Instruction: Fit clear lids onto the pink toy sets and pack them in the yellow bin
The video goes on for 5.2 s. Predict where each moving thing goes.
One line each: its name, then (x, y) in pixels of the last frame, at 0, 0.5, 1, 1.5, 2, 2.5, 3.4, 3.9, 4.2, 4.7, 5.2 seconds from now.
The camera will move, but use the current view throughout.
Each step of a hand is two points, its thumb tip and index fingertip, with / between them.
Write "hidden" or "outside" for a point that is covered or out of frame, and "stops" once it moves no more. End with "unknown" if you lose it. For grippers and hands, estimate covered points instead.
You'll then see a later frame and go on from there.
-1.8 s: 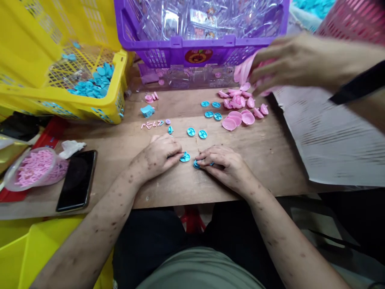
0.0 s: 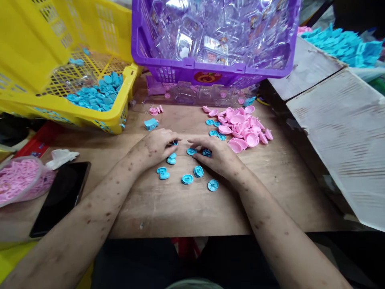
round blue toy lid: (191, 151) (191, 153) (193, 153) (195, 153) (195, 153) (172, 154) stops
small blue toy piece: (164, 175) (164, 175) (164, 175) (164, 175) (164, 175) (162, 176) (152, 191) (152, 191) (152, 191) (152, 191) (155, 201)
small blue toy piece: (171, 161) (171, 161) (171, 161) (171, 161) (171, 161) (165, 163) (151, 167) (151, 165) (151, 164) (149, 166) (144, 158)
left hand: (176, 146)/(182, 143) (191, 150)/(194, 149) (195, 150)/(194, 153) (171, 159)/(174, 154) (171, 150)/(176, 147) (163, 177)/(166, 173) (147, 163)/(153, 153) unknown
right hand: (196, 154)/(187, 143) (195, 155)/(196, 119) (192, 154)/(197, 121) (213, 158)/(208, 157) (193, 158)/(192, 152) (171, 165)/(171, 156) (178, 160)/(174, 158) (172, 150)/(173, 150) (171, 151)/(172, 150) (173, 154)/(171, 152) (152, 205)/(149, 206)

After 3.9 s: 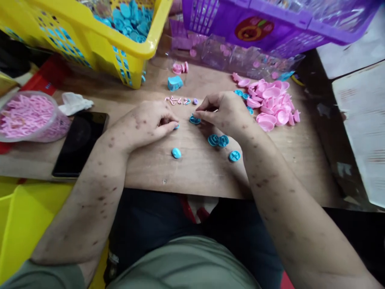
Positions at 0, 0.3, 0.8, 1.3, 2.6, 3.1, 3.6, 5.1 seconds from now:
small blue toy piece: (176, 153) (176, 153) (176, 153) (180, 162) (263, 157) (251, 153) hidden hidden
small blue toy piece: (175, 127) (175, 126) (174, 127) (173, 114) hidden hidden hidden hidden
right hand: (194, 116)/(196, 116) (193, 117)/(195, 116) (195, 121)/(194, 118) (177, 165)/(173, 166) (264, 160)/(257, 150) (244, 156)/(240, 147) (243, 152)/(244, 151) (226, 157)/(237, 153)

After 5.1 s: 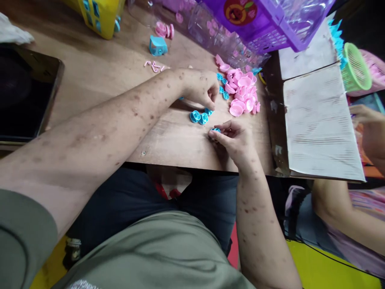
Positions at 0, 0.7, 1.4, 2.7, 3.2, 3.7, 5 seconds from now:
left hand: (209, 109)/(209, 110) (210, 103)/(213, 101) (191, 74)/(186, 68) (197, 63)/(183, 102) (199, 73)/(177, 105) (201, 77)/(181, 102) (107, 62)/(115, 61)
right hand: (206, 131)/(214, 130) (213, 126)/(217, 114) (178, 108)/(178, 97) unknown

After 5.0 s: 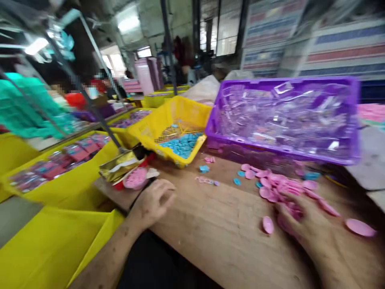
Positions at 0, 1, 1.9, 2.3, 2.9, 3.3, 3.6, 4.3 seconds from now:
clear tub of pink pins: (136, 178) hidden (236, 240) stops
pink oval toy dish: hidden hidden (272, 200) (270, 195) (246, 180) (245, 182) (244, 185) (243, 190)
right hand: (276, 202)/(272, 194) (255, 204)/(257, 204) (271, 198)/(265, 191) (274, 197)/(270, 193) (239, 185)/(240, 173) (238, 185)/(237, 174) (238, 187)/(232, 181) (239, 187)/(238, 183)

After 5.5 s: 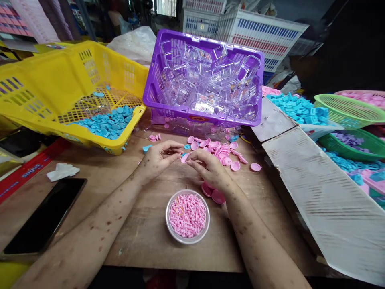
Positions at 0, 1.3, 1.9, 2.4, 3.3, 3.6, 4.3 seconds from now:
pink oval toy dish: (185, 157) (178, 168) stops
left hand: (183, 156)/(184, 147) (189, 173)/(189, 173) (198, 208)/(199, 211) (185, 158)/(186, 153) (188, 162)/(192, 159) stops
right hand: (186, 161)/(185, 164) (198, 170)/(200, 174) (194, 169)/(193, 168) (190, 173)/(192, 170) stops

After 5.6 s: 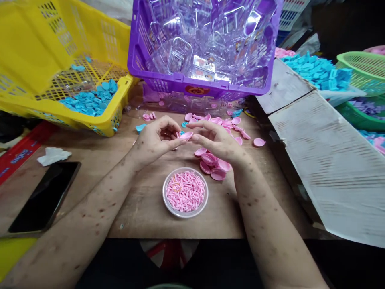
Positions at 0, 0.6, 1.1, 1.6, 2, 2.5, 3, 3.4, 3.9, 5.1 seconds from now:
pink oval toy dish: (186, 136) (180, 148) (176, 156) (176, 156) (176, 156) (176, 156) (176, 156) (176, 156) (176, 156) hidden
pink oval toy dish: hidden hidden (201, 145) (192, 139) (190, 137) (190, 139) (189, 141) (188, 142) (187, 139) (172, 141)
left hand: (191, 143)/(180, 136) (192, 181)/(193, 183) (191, 143)/(190, 137) (180, 134)/(183, 130) (180, 135)/(184, 130) (176, 138)/(188, 126) (178, 140)/(187, 134) (181, 144)/(188, 131) (182, 144)/(184, 143) (188, 167)/(193, 170)
right hand: (190, 139)/(187, 131) (204, 151)/(200, 152) (197, 149)/(201, 145) (187, 140)/(185, 141) (186, 138)/(186, 141) (186, 143)/(186, 145) (188, 145)/(188, 148) (184, 143)/(186, 150) (206, 122)/(207, 128) (198, 142)/(195, 139)

